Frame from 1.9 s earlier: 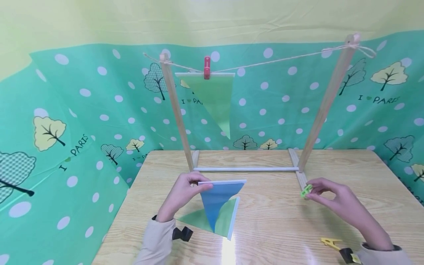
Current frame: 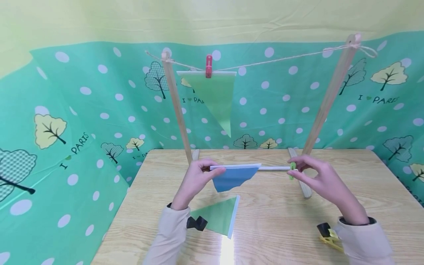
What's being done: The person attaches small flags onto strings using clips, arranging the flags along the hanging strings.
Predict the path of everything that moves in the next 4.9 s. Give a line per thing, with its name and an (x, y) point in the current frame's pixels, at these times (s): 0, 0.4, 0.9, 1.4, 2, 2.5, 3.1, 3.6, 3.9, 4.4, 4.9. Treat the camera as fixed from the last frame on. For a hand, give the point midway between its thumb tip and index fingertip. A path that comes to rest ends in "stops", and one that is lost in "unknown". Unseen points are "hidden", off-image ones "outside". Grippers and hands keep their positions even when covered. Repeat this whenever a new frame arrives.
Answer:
blue triangular flag: (233, 177) (234, 173) (237, 169) (239, 164) (241, 158) (242, 150) (244, 141) (245, 134) (246, 132) (250, 125) (250, 117)
lime green clip: (292, 169) (292, 165) (289, 161) (286, 157) (285, 149) (285, 141) (285, 132) (284, 125) (282, 121) (281, 109) (278, 99)
left hand: (222, 170) (224, 167) (226, 163) (228, 157) (231, 150) (232, 141) (234, 131) (234, 125) (235, 121) (239, 112) (241, 102)
right hand: (289, 169) (288, 166) (284, 164) (283, 161) (282, 153) (282, 147) (281, 136) (280, 128) (280, 120) (283, 102) (281, 89)

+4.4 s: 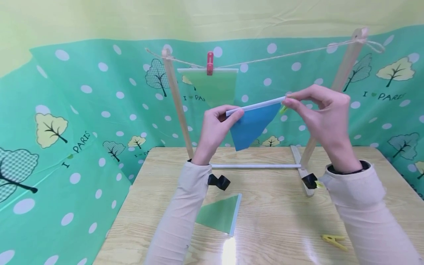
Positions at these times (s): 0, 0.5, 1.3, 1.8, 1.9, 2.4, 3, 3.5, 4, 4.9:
blue triangular flag: (252, 123) (252, 115) (257, 102) (258, 92) (258, 91) (258, 89) (257, 88) (254, 88) (250, 88) (251, 90)
lime green clip: (284, 107) (281, 97) (276, 78) (269, 67) (269, 65) (264, 59) (260, 58) (258, 63) stops
left hand: (241, 110) (242, 100) (247, 86) (247, 77) (247, 75) (247, 72) (246, 69) (244, 68) (244, 68) (240, 76)
right hand: (286, 100) (284, 86) (279, 63) (271, 50) (269, 48) (265, 42) (259, 41) (255, 48) (253, 53) (262, 46)

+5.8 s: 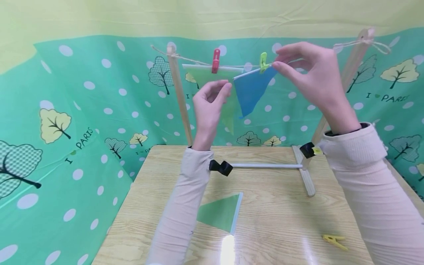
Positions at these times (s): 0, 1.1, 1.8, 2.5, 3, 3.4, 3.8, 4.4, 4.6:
left hand: (227, 82) (221, 111) (216, 126) (216, 138) (219, 147) (222, 153) (226, 159) (230, 169) (232, 171)
right hand: (274, 56) (286, 95) (294, 120) (301, 143) (303, 157) (307, 168) (311, 173) (315, 188) (317, 193)

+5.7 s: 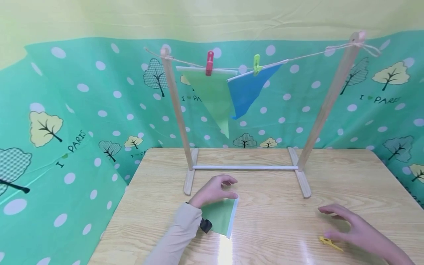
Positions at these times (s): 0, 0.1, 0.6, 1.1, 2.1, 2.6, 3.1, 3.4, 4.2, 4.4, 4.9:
green triangular flag: (219, 216) (219, 216) (219, 216) (219, 217) (218, 218) (219, 216) (219, 214) (219, 212) (221, 209) (223, 207) (227, 203)
yellow clip: (329, 242) (329, 242) (329, 242) (329, 238) (328, 235) (326, 230) (323, 226) (322, 223) (318, 214) (316, 211) (312, 203)
left hand: (236, 190) (236, 193) (235, 199) (235, 203) (233, 205) (233, 204) (233, 200) (233, 199) (235, 197) (236, 195) (234, 190)
right hand: (321, 221) (321, 225) (323, 235) (326, 240) (324, 239) (323, 234) (322, 229) (321, 226) (316, 214) (314, 212) (308, 204)

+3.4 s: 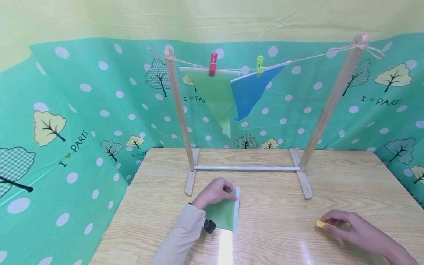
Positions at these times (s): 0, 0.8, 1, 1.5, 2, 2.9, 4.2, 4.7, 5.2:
green triangular flag: (221, 213) (224, 209) (225, 207) (229, 204) (234, 199) (240, 189) (250, 180) (258, 178) (267, 174)
yellow clip: (324, 225) (321, 215) (319, 213) (314, 204) (311, 200) (308, 192) (309, 180) (309, 171) (310, 162)
left hand: (235, 199) (237, 197) (238, 195) (236, 191) (239, 184) (242, 173) (251, 162) (254, 159) (255, 157)
right hand: (322, 228) (318, 216) (315, 213) (310, 205) (309, 202) (305, 192) (308, 177) (308, 168) (308, 163)

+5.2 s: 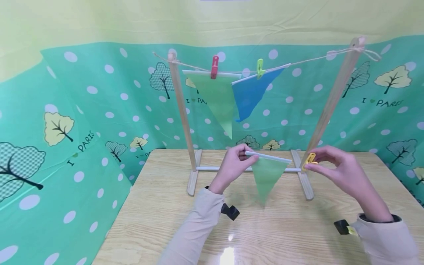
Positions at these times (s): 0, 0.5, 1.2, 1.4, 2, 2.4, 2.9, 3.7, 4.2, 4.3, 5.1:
green triangular flag: (267, 174) (275, 174) (280, 167) (282, 163) (282, 159) (284, 155) (287, 141) (296, 129) (299, 117) (301, 116) (308, 96)
yellow clip: (309, 162) (310, 155) (308, 141) (309, 136) (309, 126) (310, 120) (314, 111) (321, 99) (325, 88) (326, 86) (327, 62)
left hand: (256, 157) (261, 154) (263, 148) (264, 145) (266, 141) (268, 136) (269, 126) (276, 112) (280, 102) (281, 100) (285, 83)
right hand: (308, 163) (309, 158) (307, 142) (309, 137) (308, 126) (310, 121) (312, 112) (322, 95) (330, 78) (332, 76) (338, 48)

